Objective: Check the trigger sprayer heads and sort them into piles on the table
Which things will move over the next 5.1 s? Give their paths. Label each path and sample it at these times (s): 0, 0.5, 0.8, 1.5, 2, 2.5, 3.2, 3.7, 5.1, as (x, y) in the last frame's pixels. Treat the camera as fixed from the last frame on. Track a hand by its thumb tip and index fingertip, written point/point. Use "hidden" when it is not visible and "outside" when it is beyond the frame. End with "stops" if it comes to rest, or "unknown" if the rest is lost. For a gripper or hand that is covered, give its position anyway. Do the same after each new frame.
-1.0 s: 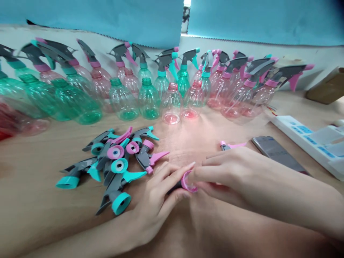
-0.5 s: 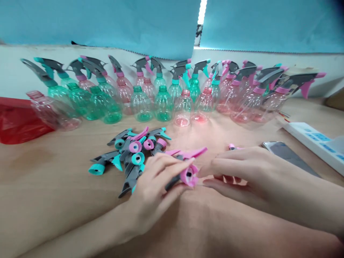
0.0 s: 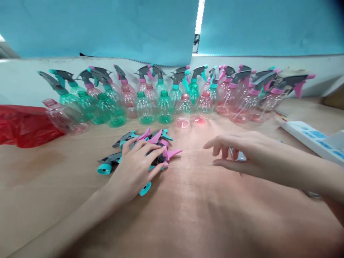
pink and grey trigger sprayer head: (160, 155) (153, 163) stops
pink and grey trigger sprayer head: (236, 153) (236, 153) (239, 156) (211, 163) (188, 179) (187, 179) (187, 181) (190, 184) (187, 180)
left hand: (165, 162)/(165, 153) (198, 165)/(200, 160) (217, 170)/(220, 170) (205, 172)/(209, 157) (186, 181)/(190, 173) (187, 181)/(192, 178) (190, 184)/(190, 175) (189, 186)/(192, 177) (189, 181)/(191, 176)
right hand: (214, 166)/(206, 154) (260, 169)/(251, 149) (249, 166)/(251, 163) (221, 168)/(216, 160) (194, 173)/(195, 167) (199, 176)/(203, 179) (199, 178)/(202, 174) unknown

